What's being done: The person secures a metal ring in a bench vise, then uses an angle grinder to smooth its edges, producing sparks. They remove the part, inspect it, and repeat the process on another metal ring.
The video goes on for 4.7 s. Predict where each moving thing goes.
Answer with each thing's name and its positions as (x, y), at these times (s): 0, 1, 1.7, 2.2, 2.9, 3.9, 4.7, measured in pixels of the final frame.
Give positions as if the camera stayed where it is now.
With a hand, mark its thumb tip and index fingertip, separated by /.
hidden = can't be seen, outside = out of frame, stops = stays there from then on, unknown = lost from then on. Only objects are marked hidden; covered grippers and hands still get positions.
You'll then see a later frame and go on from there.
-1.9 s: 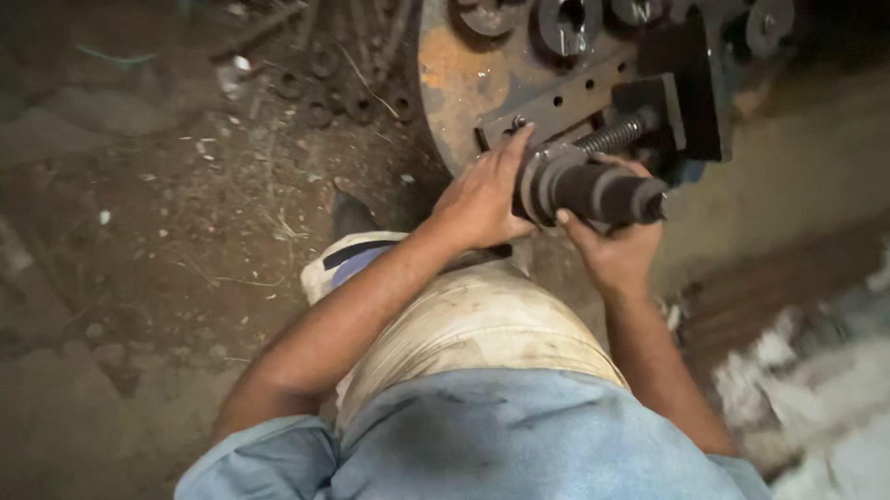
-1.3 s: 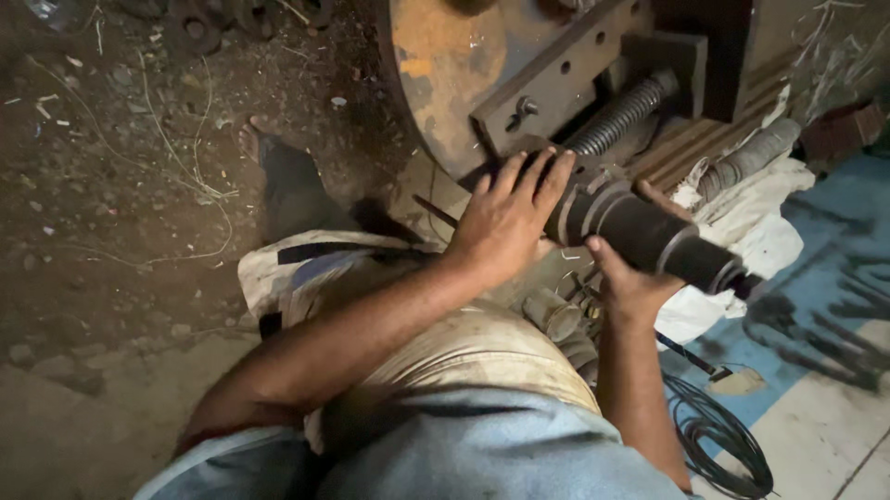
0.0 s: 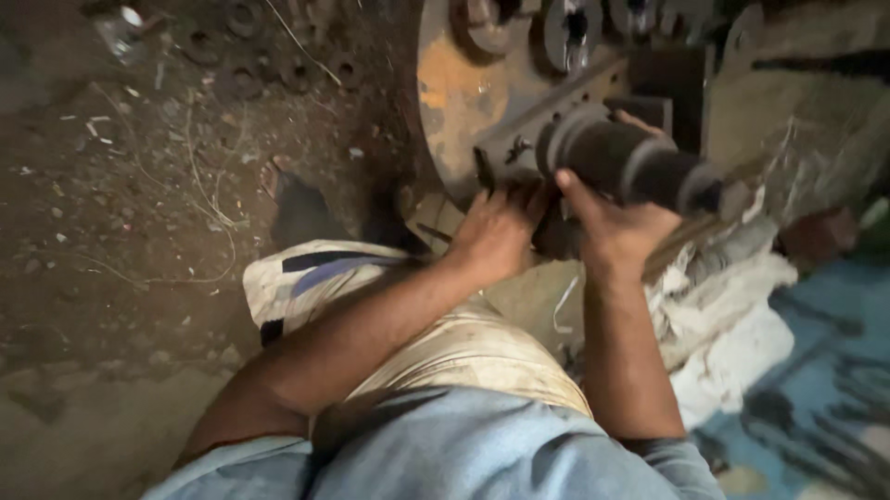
stepped metal shaft: (633, 164) (583, 183) (627, 212) stops
large metal ring with lugs: (556, 226) (598, 238) stops
small metal ring with lugs: (496, 19) (496, 19) (481, 14) (477, 37) (477, 101) (517, 111) (517, 111)
small metal ring with lugs: hidden outside outside outside (501, 21) (466, 30) (460, 29)
left hand: (544, 258)/(545, 182) (513, 261)/(477, 167) outside outside (489, 85)/outside (498, 20)/outside outside
right hand: (558, 179)/(625, 132) (567, 203)/(603, 180) (629, 270)/(655, 259) (564, 336)/(586, 324) (571, 312)/(603, 294) (552, 338)/(582, 325) (544, 361)/(574, 351)

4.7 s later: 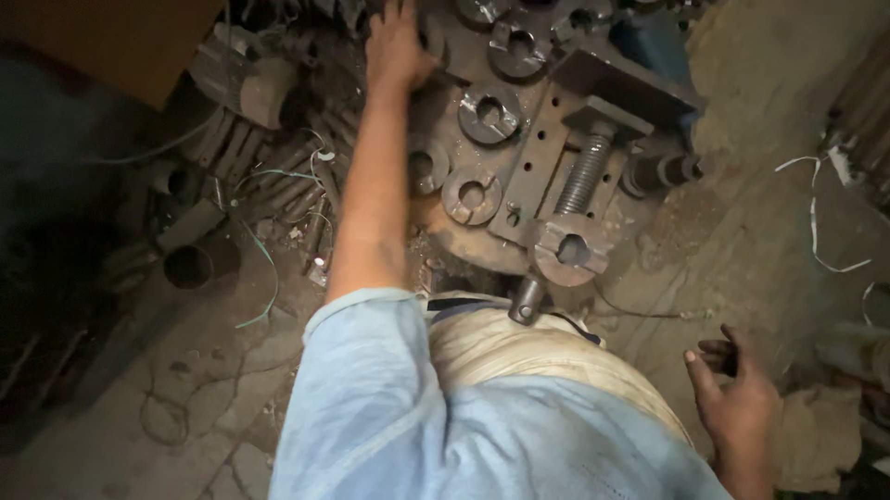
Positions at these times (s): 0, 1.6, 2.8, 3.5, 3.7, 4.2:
large metal ring with lugs: (572, 250) hidden (523, 189) (709, 227) (736, 231) (754, 248)
small metal ring with lugs: (421, 165) (412, 97) (418, 168) stops
metal ring with shiny lugs: (420, 42) (442, 49) stops
left hand: (440, 54)/outside (426, 102)/(378, 72) (550, 220)/(457, 130) (645, 297)/(606, 240) (687, 297)/(659, 257) (735, 319)/(706, 283)

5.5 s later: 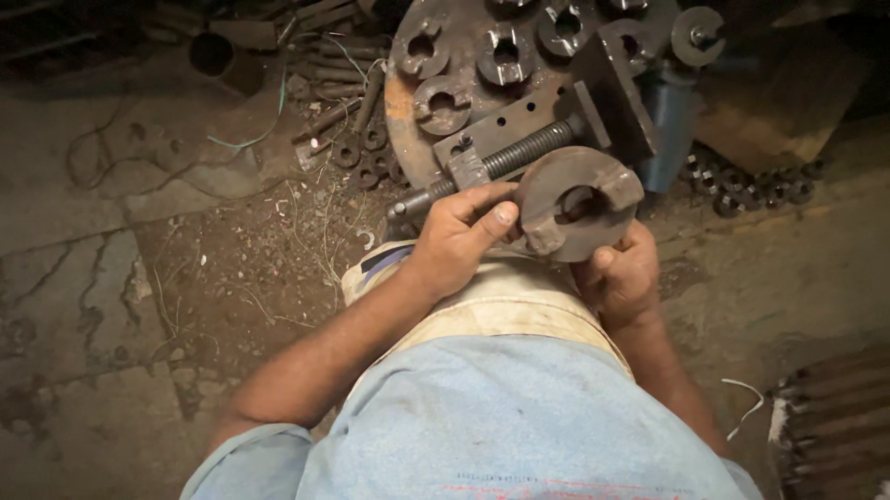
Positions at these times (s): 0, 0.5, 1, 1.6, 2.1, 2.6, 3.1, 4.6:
large metal ring with lugs: (577, 203) (553, 216) (548, 222) (556, 212) (553, 206) (555, 220) (614, 121) (608, 89)
left hand: (510, 212)/(525, 194) (519, 228)/(501, 207) (510, 239)/(499, 220) (493, 236)/(510, 221) (523, 242)/(513, 184) (523, 259)/(526, 192) (484, 174)/(479, 117) (386, 117)/(390, 118)
right hand: (605, 250)/(579, 223) (580, 263)/(569, 225) (575, 266)/(566, 221) (593, 255)/(573, 240) (574, 256)/(560, 209) (623, 240)/(592, 186) (617, 140)/(643, 117) (614, 95)/(645, 81)

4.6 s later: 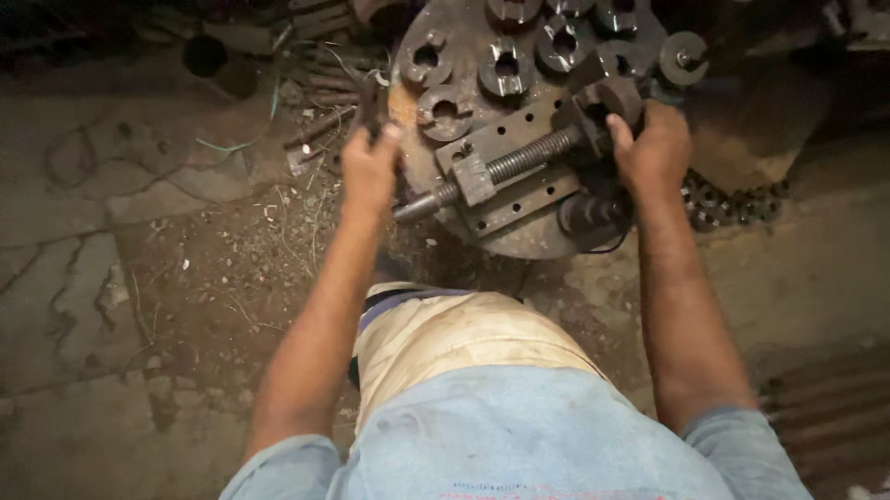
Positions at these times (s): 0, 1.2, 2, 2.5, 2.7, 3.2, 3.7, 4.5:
thin steel rod: (370, 106) (419, 196) (424, 238) (418, 241) (421, 236) (437, 252) (467, 273) (429, 287)
left hand: (392, 127)/(395, 129) (432, 202)/(431, 193) (467, 277)/(452, 273) (484, 304)/(465, 304) (463, 284)/(463, 275) (432, 210)/(416, 193) (470, 231)/(455, 219) (431, 255)/(427, 238)
right hand: (611, 116)/(640, 104) (492, 357)/(516, 341) (553, 301)/(569, 273) (475, 273)/(467, 258) (478, 275)/(471, 258) (452, 288)/(454, 270) (465, 299)/(492, 287) (426, 289)/(437, 280)

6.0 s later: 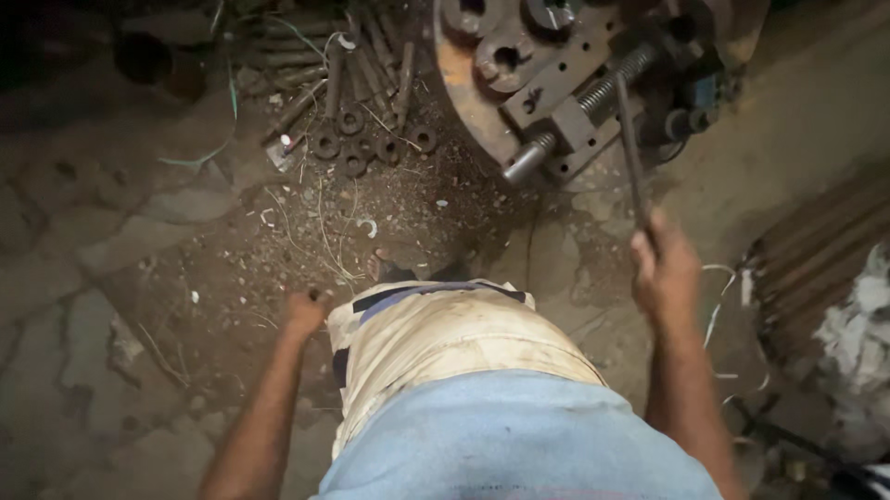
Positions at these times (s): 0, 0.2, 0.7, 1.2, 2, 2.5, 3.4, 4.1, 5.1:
stepped metal shaft: (674, 128) (674, 128) (674, 128) (674, 128) (674, 128) (674, 128) (674, 128) (681, 111) (727, 43)
thin steel rod: (631, 150) (580, 103) hidden hidden hidden hidden hidden hidden hidden
blue angle grinder: (725, 33) (725, 33) (725, 33) (725, 33) (725, 33) (729, 38) (736, 213) (651, 376) (712, 305)
left hand: (336, 286)/(323, 284) (339, 307)/(323, 298) (268, 381)/(253, 384) (295, 316)/(281, 315) (358, 351)/(346, 351) (337, 239)/(322, 235) (557, 154)/(557, 130) (687, 125)/(698, 118) (703, 166)/(729, 119)
right hand: (639, 236)/(648, 215) (677, 123)/(664, 108) (585, 99)/(581, 75) (482, 125)/(458, 116) (530, 351)/(521, 358) (680, 113)/(713, 94) (683, 258)/(682, 254) (583, 392)/(582, 389) (646, 376)/(626, 344)

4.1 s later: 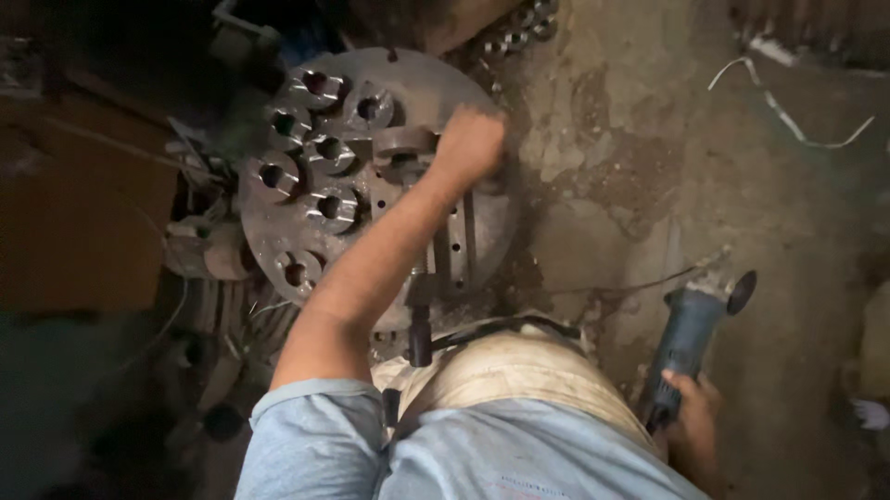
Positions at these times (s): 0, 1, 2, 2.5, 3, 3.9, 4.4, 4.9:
stepped metal shaft: (480, 139) (441, 92) (441, 92) (441, 92) (441, 92) (441, 92) (441, 92) hidden
blue angle grinder: (690, 333) (637, 287) (537, 301) (524, 233) (510, 220) (512, 208) (509, 179) (570, 264)
left hand: (493, 144)/(495, 131) (518, 192)/(499, 137) (448, 305)/(442, 288) (444, 233)/(445, 221) (441, 223)/(431, 215) (437, 203)/(425, 204) (434, 186)/(423, 177) (490, 310)/(467, 264)
right hand: (669, 375)/(669, 366) (672, 359)/(641, 330) (604, 346)/(604, 342) (557, 298)/(603, 275) (554, 287)/(597, 257) (556, 267)/(590, 246) (539, 232)/(579, 202) (657, 331)/(704, 296)

